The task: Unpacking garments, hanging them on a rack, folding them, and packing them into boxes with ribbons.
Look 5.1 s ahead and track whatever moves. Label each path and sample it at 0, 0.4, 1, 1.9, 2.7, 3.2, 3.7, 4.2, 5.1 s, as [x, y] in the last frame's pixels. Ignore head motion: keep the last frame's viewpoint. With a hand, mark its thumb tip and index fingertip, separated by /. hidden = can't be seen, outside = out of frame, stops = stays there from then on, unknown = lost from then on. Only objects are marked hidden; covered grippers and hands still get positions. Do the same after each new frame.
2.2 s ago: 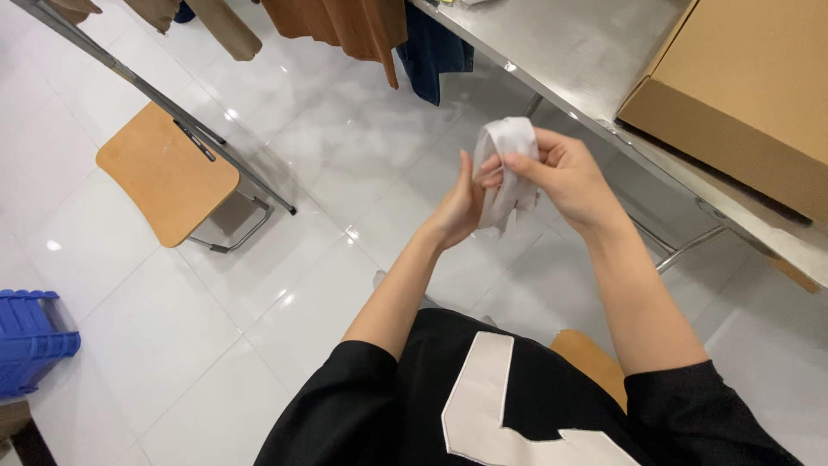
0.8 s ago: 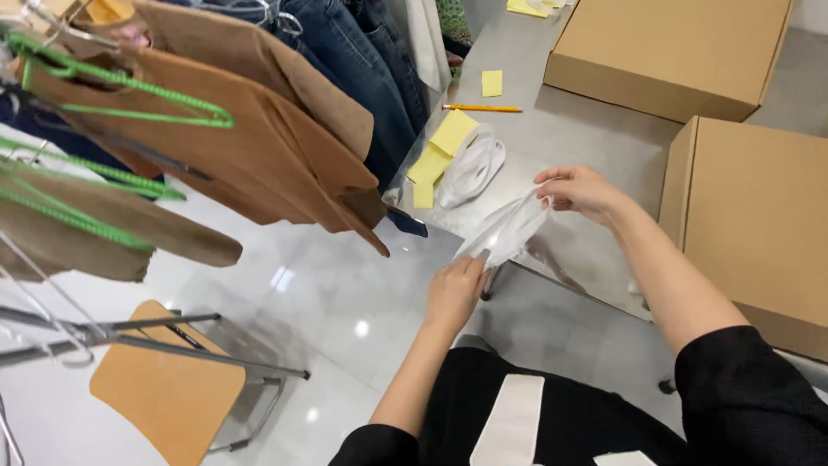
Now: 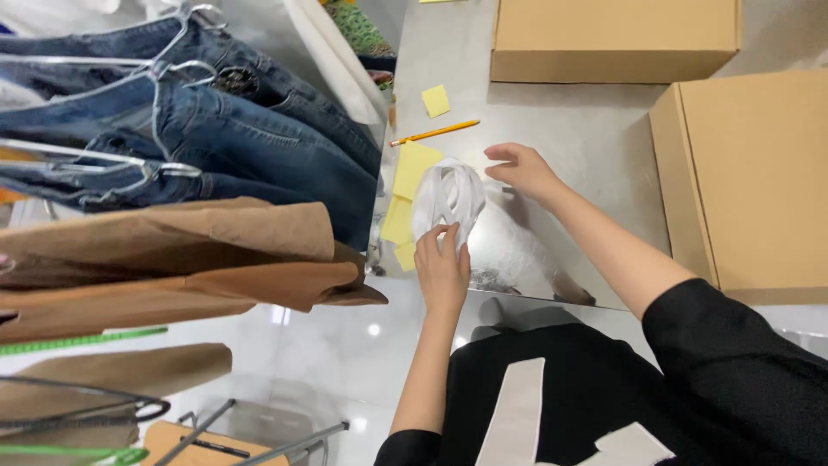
cardboard box with hinged lid: [757, 188] [757, 188] [788, 187] outside outside [812, 171] stops
left hand: [461, 248]/[455, 227] [580, 243]/[588, 239] [715, 284]/[690, 277] [741, 252]/[737, 252] [771, 180]/[762, 156] [767, 213]/[794, 189] [751, 203]/[806, 175] outside outside/[814, 218]
right hand: [485, 173]/[487, 150] [735, 242]/[698, 220] outside outside outside outside outside outside outside

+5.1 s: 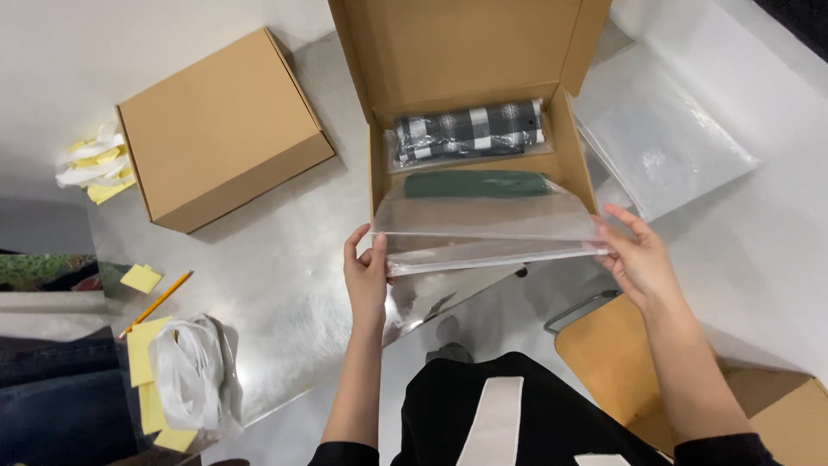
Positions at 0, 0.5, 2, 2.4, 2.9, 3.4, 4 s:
clear plastic zip bag: [485, 223] [497, 282] [486, 274] [487, 297] [500, 328] [504, 329] [515, 327]
left hand: [380, 237]/[373, 228] [467, 371]/[425, 365] [470, 413]/[484, 410] [524, 422]/[524, 431] [586, 432]/[583, 444] [575, 427]/[580, 449] [490, 406]/[499, 423]
right hand: [602, 228]/[605, 209] [605, 359]/[602, 347] [547, 292]/[553, 286] [539, 389]/[538, 391] [574, 413]/[574, 436] [578, 423]/[575, 447] [637, 408]/[645, 438]

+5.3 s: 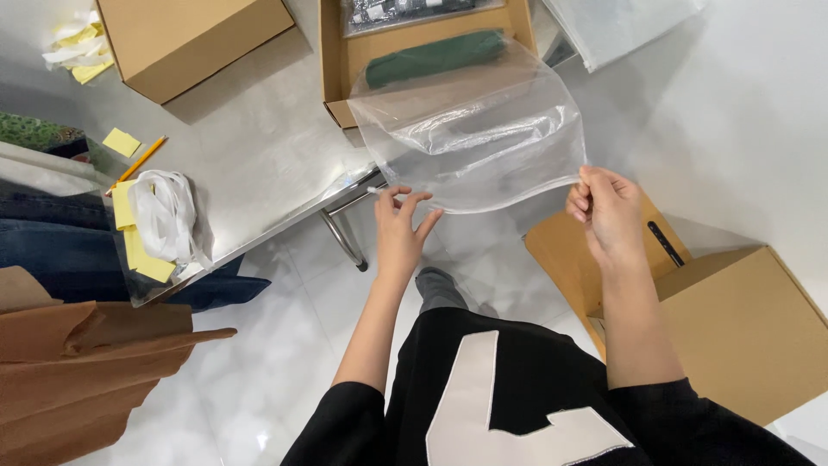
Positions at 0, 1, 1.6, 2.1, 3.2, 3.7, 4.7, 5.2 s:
clear plastic zip bag: [466, 127] [504, 81] [485, 72] [493, 111] [495, 62] [467, 93] outside [381, 16]
dark green garment: [435, 58] [435, 58] hidden hidden outside [404, 16] [592, 18] [381, 79]
left hand: [440, 211]/[426, 201] [443, 85]/[438, 84] outside [373, 8]/outside outside outside outside [322, 23]/[343, 26]
right hand: [581, 169]/[587, 192] [484, 182]/[479, 131] [450, 152]/[454, 135] [443, 60]/[447, 66] outside outside [580, 0]/[575, 19] [402, 95]/[392, 96]

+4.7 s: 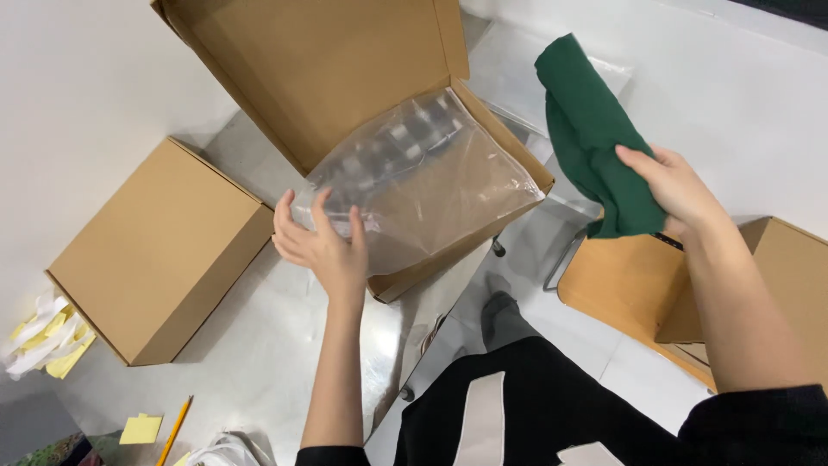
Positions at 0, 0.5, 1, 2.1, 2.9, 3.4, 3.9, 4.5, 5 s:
clear plastic zip bag: [420, 181] [408, 207] [408, 207] hidden hidden hidden hidden hidden hidden
dark green garment: [598, 140] [426, 269] outside outside outside outside outside outside outside
left hand: [350, 209]/[330, 193] [410, 269]/[410, 250] outside outside outside outside outside outside outside
right hand: [618, 148]/[609, 157] [470, 273]/[454, 273] [412, 465]/outside outside outside outside outside outside outside

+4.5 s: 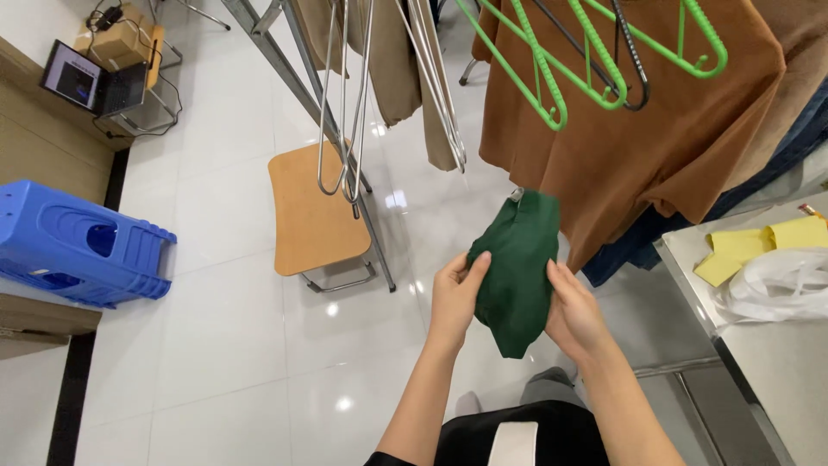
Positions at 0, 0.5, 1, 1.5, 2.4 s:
dark green garment: [517, 272] [495, 287] [531, 278] [495, 279] [425, 310]
black clothes hanger: [605, 54] [605, 54] [605, 54] [605, 54] outside
left hand: [490, 253]/[495, 250] [503, 245]/[506, 243] [498, 226]/[504, 227] [478, 216]/[483, 215] [422, 238]/[428, 242]
right hand: [547, 259]/[543, 249] [501, 271]/[518, 217] [573, 228]/[553, 200] [624, 169]/[615, 143] outside

